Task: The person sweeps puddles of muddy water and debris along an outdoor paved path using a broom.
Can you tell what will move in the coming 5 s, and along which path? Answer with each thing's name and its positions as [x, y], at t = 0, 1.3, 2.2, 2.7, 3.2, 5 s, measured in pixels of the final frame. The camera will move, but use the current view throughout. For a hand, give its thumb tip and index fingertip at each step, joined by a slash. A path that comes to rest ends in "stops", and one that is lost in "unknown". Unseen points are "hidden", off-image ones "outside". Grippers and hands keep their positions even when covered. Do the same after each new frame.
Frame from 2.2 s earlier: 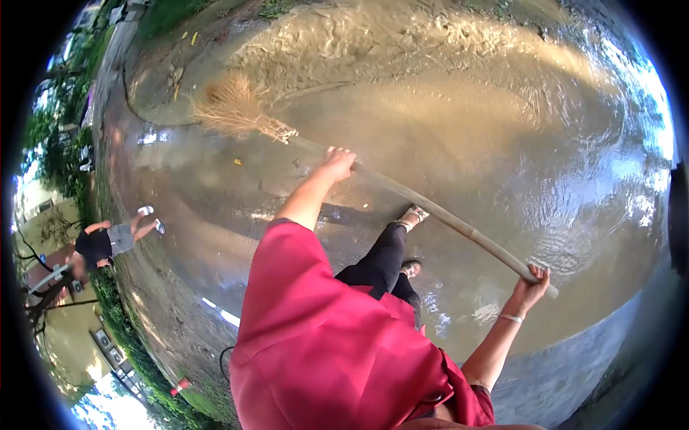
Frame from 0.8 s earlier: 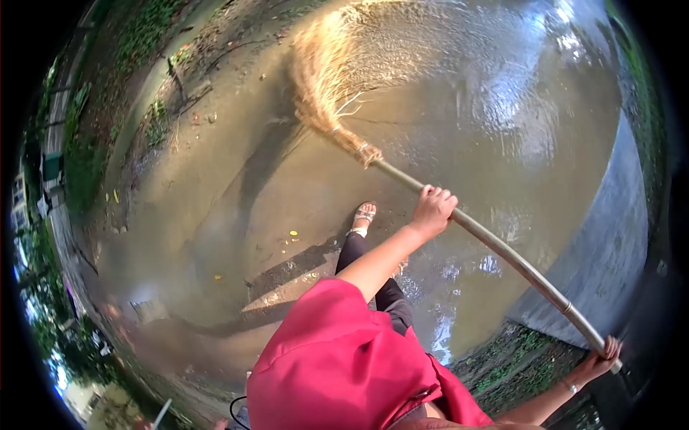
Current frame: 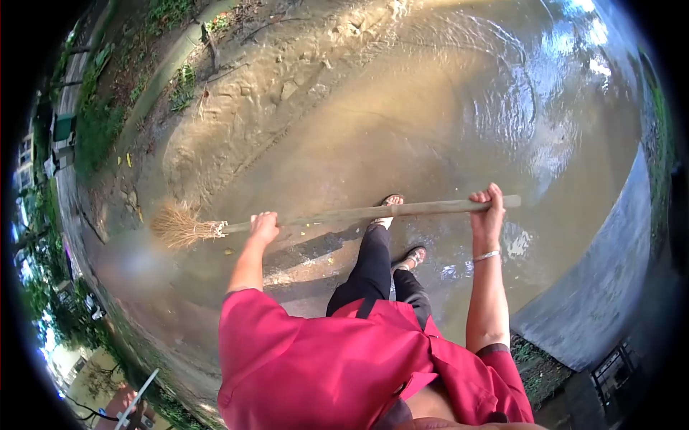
long bamboo-handled straw broom: [296, 219] [488, 165] [375, 252] [519, 251] [550, 180] hidden
left hand: [280, 229]/[276, 222] [510, 195]/[511, 192] [286, 247]/[283, 240] [518, 276]/[523, 274] [540, 187]/[542, 184] unknown
right hand: [496, 189]/[496, 187] [629, 360]/[623, 369] [529, 239]/[528, 238] [548, 422]/[550, 421] [596, 384]/[585, 392] unknown

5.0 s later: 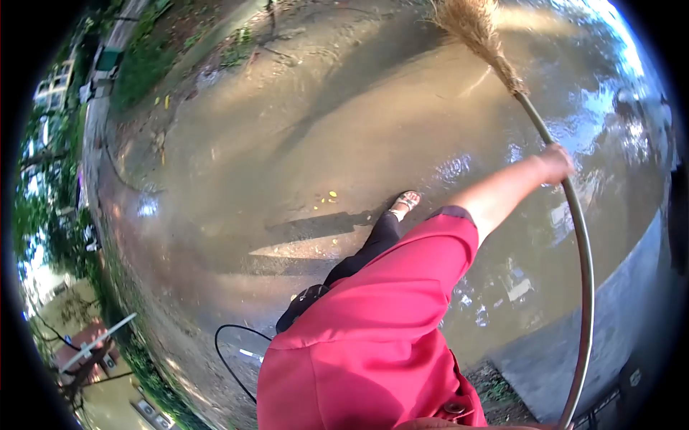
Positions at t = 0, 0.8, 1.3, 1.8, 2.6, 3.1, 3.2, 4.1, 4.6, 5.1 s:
long bamboo-handled straw broom: hidden [311, 185] [318, 173] [564, 171] [424, 192] [308, 182] [313, 178] [596, 163] [454, 177] [321, 170]

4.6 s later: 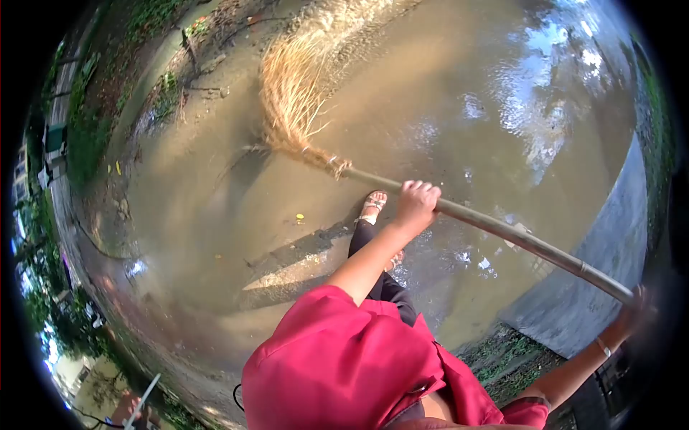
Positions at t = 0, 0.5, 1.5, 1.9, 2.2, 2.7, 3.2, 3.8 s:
long bamboo-handled straw broom: [407, 191] [271, 218] [548, 160] [439, 185] [335, 223] [241, 215] [265, 272] [154, 383]
left hand: [436, 206]/[433, 200] [265, 229]/[263, 223] [555, 196]/[555, 190] [470, 211]/[471, 208] [360, 228]/[357, 224] [253, 215]/[249, 211] [290, 376]/[276, 375] [151, 383]/[151, 381]
right hand: [647, 292]/[642, 306] [440, 161]/[441, 166] outside [627, 365]/[616, 379] [600, 250]/[595, 269] [452, 152]/[449, 161] unknown

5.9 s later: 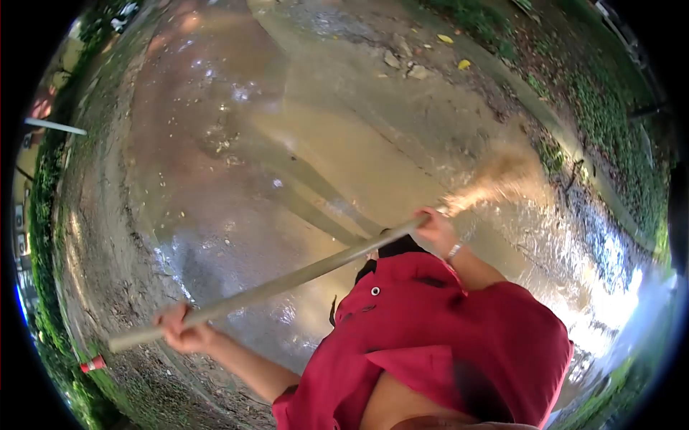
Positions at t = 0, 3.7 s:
long bamboo-handled straw broom: [404, 229] [165, 17]
left hand: [165, 330]/[162, 328] [97, 51]/[98, 54]
right hand: [419, 222]/[419, 213] [169, 20]/[169, 21]

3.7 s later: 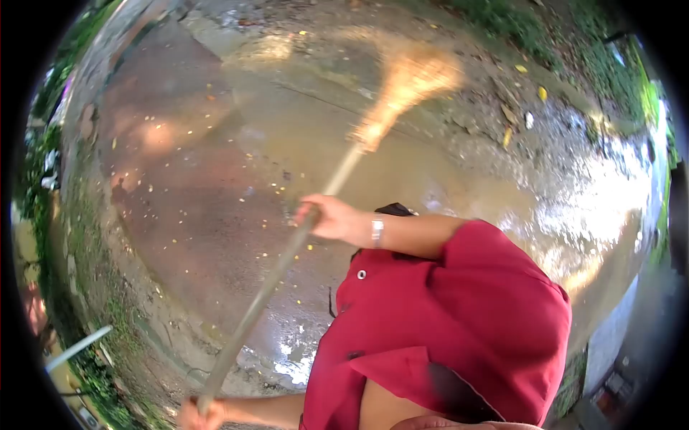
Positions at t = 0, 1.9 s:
long bamboo-handled straw broom: [323, 201] [193, 103]
left hand: [178, 410]/[188, 408] [61, 237]/[64, 228]
right hand: [314, 195]/[318, 198] [189, 104]/[192, 108]

